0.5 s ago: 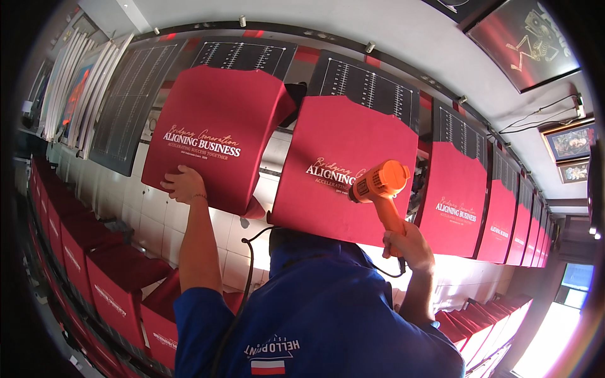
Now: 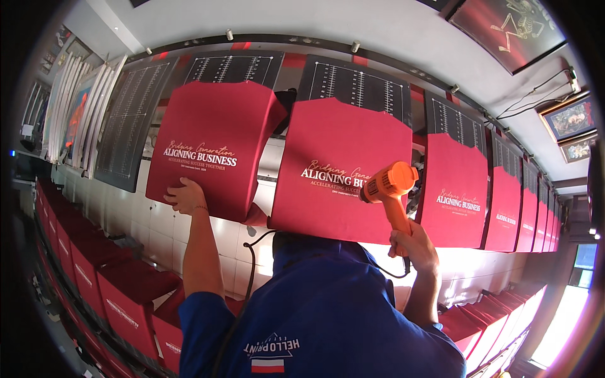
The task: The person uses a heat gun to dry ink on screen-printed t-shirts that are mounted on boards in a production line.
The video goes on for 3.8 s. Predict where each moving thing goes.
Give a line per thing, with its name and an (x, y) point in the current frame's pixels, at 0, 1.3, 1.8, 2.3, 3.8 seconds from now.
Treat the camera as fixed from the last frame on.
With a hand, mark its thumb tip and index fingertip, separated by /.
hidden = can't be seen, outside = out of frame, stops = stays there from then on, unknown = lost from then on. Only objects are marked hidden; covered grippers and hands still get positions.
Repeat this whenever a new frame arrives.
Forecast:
orange heat gun: (391, 188) (153, 136) (145, 133) (146, 133) (161, 134)
left hand: (182, 179)/(168, 190) (162, 220)/(171, 214) (129, 190)/(134, 186) (164, 198)/(167, 191) (171, 198)/(180, 197)
right hand: (394, 233)/(392, 231) (158, 168)/(167, 172) (148, 163)/(157, 165) (147, 165)/(155, 166) (160, 169)/(169, 169)

